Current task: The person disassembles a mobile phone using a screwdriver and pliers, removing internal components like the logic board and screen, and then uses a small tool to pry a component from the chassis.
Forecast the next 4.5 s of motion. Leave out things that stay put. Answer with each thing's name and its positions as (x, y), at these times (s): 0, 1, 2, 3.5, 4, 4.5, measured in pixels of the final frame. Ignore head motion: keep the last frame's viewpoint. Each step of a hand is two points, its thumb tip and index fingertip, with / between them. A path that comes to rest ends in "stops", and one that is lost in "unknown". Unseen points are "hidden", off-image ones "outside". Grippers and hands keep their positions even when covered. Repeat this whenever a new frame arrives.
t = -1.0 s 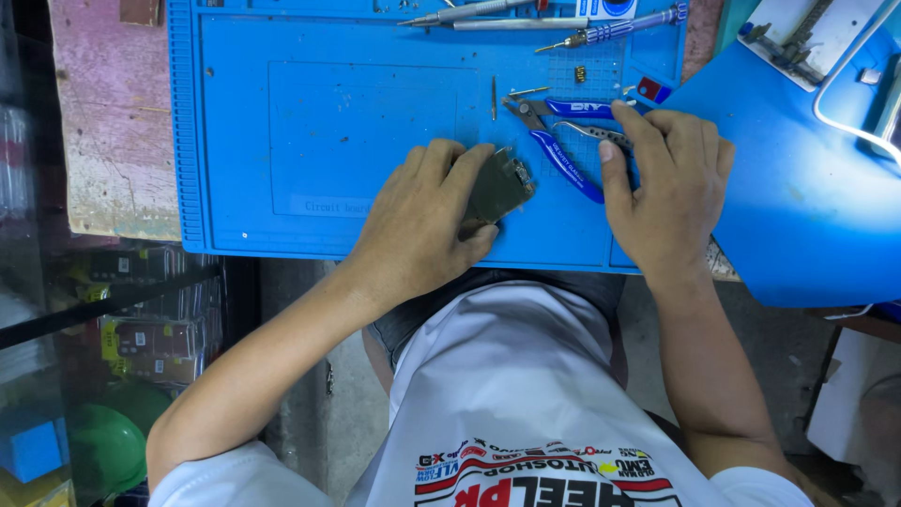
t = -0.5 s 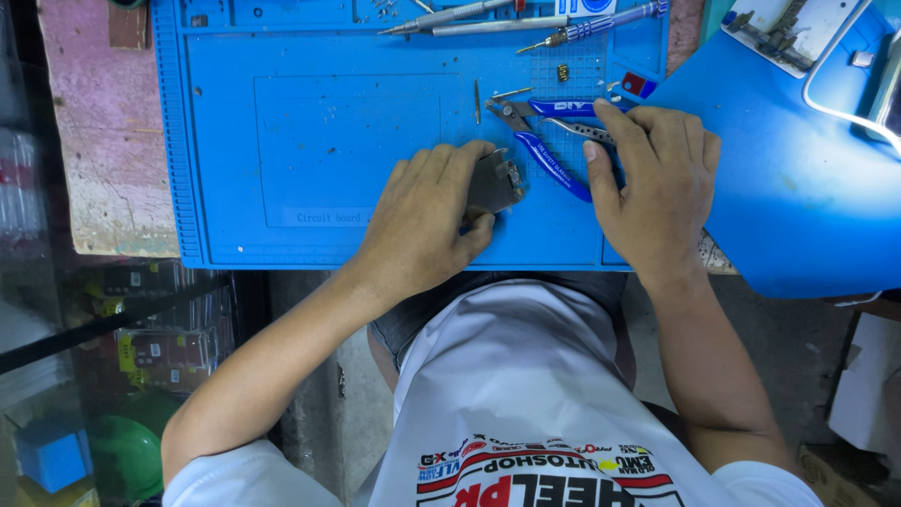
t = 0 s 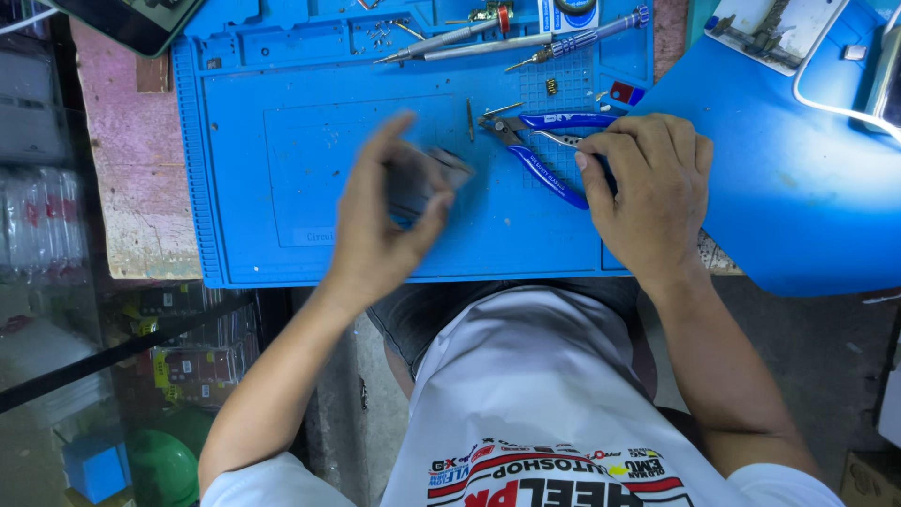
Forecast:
curved metal tweezers: (566, 139) hidden (573, 110) (602, 90) outside outside
left hand: (445, 204)/(405, 123) (403, 243)/(396, 235) (445, 338)/(370, 333) outside outside outside
right hand: (583, 158)/(592, 154) (567, 186)/(579, 167) (601, 126)/(608, 115) (631, 114)/(624, 69) outside outside

